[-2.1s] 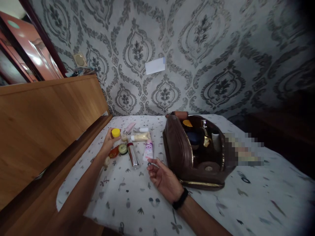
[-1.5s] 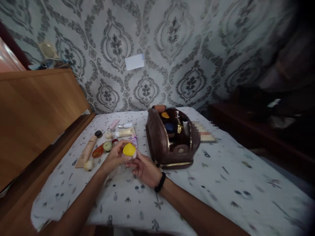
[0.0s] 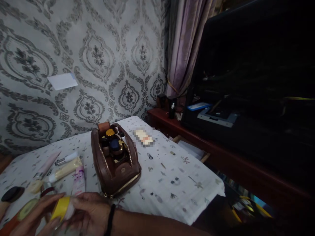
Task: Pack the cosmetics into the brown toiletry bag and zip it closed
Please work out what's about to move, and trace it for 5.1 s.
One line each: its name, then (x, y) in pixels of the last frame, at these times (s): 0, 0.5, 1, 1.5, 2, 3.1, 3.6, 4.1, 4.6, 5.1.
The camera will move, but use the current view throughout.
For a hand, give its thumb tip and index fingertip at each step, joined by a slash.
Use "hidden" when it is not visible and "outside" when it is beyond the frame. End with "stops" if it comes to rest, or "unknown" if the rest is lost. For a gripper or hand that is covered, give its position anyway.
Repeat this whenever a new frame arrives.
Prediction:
small white jar with yellow lid: (63, 209) (71, 197) (71, 196) (88, 151) (111, 150) hidden hidden hidden (126, 161) hidden
right hand: (74, 203)/(70, 202) (72, 197)/(74, 192) (79, 182)/(68, 201) (79, 186)/(70, 201) (79, 187)/(71, 200) (82, 188)/(70, 203) (80, 189)/(70, 203) stops

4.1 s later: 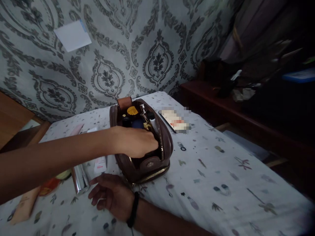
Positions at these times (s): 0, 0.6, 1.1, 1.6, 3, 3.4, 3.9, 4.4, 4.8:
large beige cosmetic tube: (27, 204) (27, 204) (27, 204) (27, 204) (27, 204) (27, 204) (36, 177) (27, 183) (52, 190)
left hand: (141, 149)/(144, 157) (133, 151)/(134, 158) unknown
right hand: (99, 177)/(90, 184) (99, 177)/(90, 185) (98, 178)/(90, 185) (96, 179)/(91, 185) (86, 184)/(88, 186) (86, 186)/(88, 186) (86, 186)/(87, 188) (87, 186)/(87, 189) (71, 217)/(75, 200)

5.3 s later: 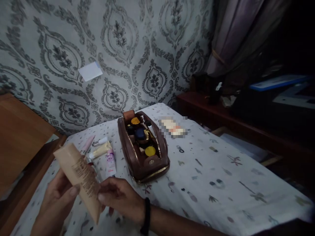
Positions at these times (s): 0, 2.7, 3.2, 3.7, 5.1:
large beige cosmetic tube: (81, 180) hidden (134, 134) (133, 131) (130, 129)
left hand: (79, 182)/(82, 159) (134, 162)/(139, 152) (133, 163)/(139, 152) (133, 162)/(139, 152) (71, 203)/(75, 193)

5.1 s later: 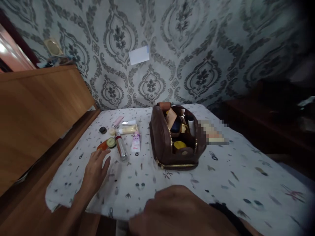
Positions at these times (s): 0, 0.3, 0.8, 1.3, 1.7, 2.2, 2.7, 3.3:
small round cream-gold jar: hidden hidden (97, 163) (103, 154) (108, 160) stops
orange translucent bottle: (103, 146) (103, 146) (103, 146) (103, 146) (103, 146) (101, 145) (103, 143) (135, 168)
left hand: (110, 157)/(111, 152) (101, 167)/(96, 157) (99, 164)/(99, 156) (107, 157)/(106, 151) (107, 157)/(107, 156) (103, 148)/(100, 144) (99, 147)/(102, 144) (130, 157)/(140, 176)

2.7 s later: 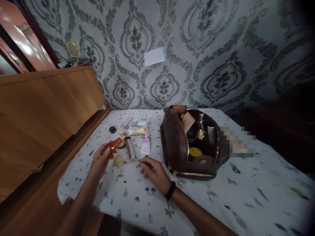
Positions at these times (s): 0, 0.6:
orange translucent bottle: (115, 143) (149, 173)
left hand: (112, 147)/(113, 144) (144, 160)/(152, 181)
right hand: (141, 164)/(138, 164) (157, 175)/(150, 165)

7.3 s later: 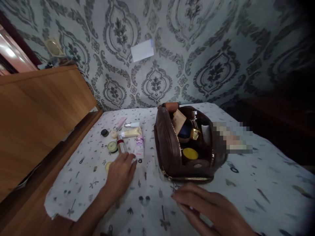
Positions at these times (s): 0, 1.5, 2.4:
pale pink tube with silver cap: (120, 124) (117, 125) (138, 171)
left hand: (135, 161)/(135, 160) (112, 123)/(110, 124) (126, 150)/(134, 146)
right hand: (183, 204)/(173, 199) (138, 168)/(135, 172) (133, 172)/(136, 163)

